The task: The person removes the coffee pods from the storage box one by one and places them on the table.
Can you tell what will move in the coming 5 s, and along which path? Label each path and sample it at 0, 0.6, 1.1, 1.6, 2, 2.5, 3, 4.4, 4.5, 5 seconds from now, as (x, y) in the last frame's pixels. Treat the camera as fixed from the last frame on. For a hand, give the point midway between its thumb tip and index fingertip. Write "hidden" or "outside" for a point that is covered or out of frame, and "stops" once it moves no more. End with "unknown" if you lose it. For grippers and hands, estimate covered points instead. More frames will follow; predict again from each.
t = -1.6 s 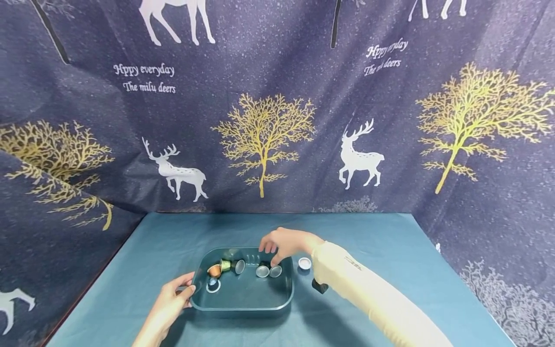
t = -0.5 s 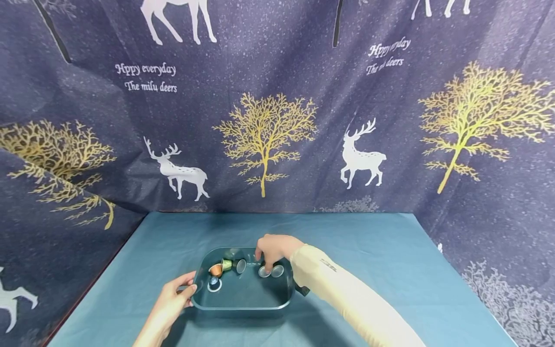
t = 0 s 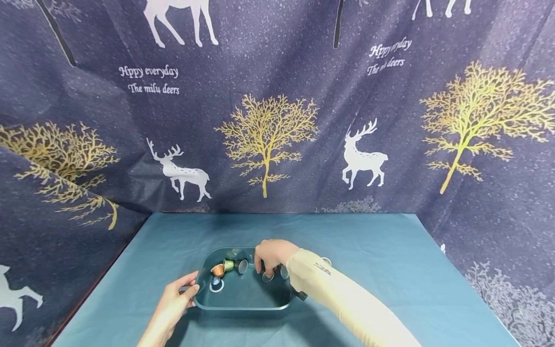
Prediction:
black coffee pod with silver lid: (268, 276) (263, 274) (257, 271) (254, 266) (255, 263) (255, 257) (270, 246) (330, 246) (332, 247) (340, 255)
right hand: (262, 277) (256, 276) (256, 275) (254, 271) (254, 269) (252, 263) (267, 250) (328, 248) (330, 250) (338, 257)

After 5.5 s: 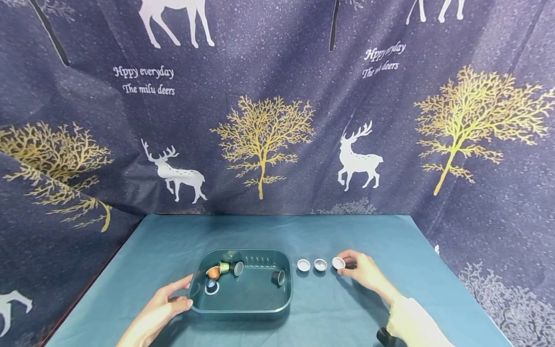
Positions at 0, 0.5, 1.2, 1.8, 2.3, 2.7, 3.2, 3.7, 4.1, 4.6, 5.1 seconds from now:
right hand: (337, 266) (336, 269) (336, 268) (337, 267) (336, 263) (327, 251) (311, 240) (284, 245) (269, 254) (263, 267) (263, 281)

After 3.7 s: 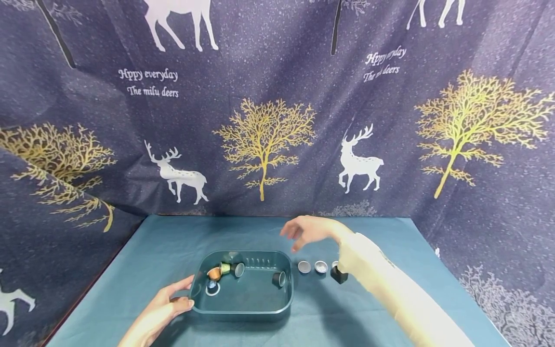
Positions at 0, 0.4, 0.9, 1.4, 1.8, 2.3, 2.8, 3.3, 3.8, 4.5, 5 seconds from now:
black coffee pod with silver lid: (278, 279) (278, 279) (278, 279) (281, 278) (280, 284) (275, 284) (266, 279) (260, 275) (258, 270) (261, 266) (267, 255)
right hand: (286, 246) (270, 255) (264, 268) (264, 282) (269, 285) (266, 286) (255, 279) (255, 277) (256, 272) (260, 270) (263, 261)

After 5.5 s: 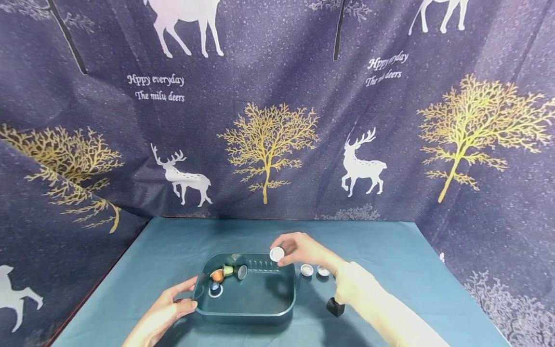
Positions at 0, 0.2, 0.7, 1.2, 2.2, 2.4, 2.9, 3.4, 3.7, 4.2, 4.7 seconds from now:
black coffee pod with silver lid: (277, 254) (284, 252) (311, 248) (332, 252) (358, 263) (359, 266) (359, 270) stops
right hand: (274, 259) (280, 257) (307, 252) (329, 255) (354, 265) (355, 268) stops

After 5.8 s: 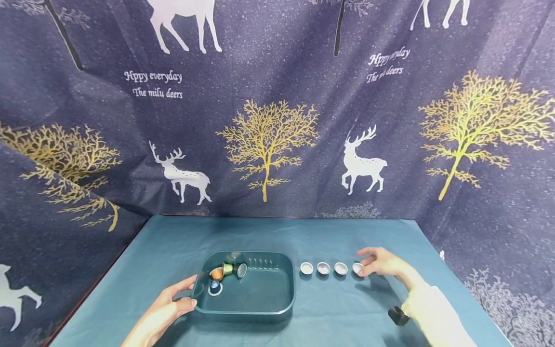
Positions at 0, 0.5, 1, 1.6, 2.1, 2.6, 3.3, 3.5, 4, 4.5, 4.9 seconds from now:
black coffee pod with silver lid: (240, 270) (240, 270) (240, 270) (240, 270) (240, 270) (240, 270) (238, 273) (235, 276) (233, 283) (232, 280) (231, 271)
right hand: (360, 265) (338, 245) (308, 232) (269, 233) (247, 248) (235, 268) (231, 278) (232, 279) (231, 284) (229, 284) (227, 274)

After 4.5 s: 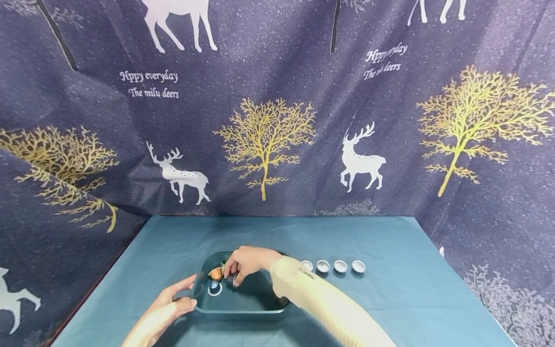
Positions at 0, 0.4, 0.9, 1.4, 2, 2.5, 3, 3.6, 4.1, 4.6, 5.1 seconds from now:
black coffee pod with silver lid: (232, 280) (230, 270) (235, 261) (242, 262) (248, 260) (257, 252) (265, 246) (282, 250) (301, 260) (306, 273) (307, 283)
right hand: (229, 283) (227, 274) (230, 264) (236, 265) (239, 265) (250, 260) (260, 251) (277, 253) (298, 264) (303, 276) (305, 287)

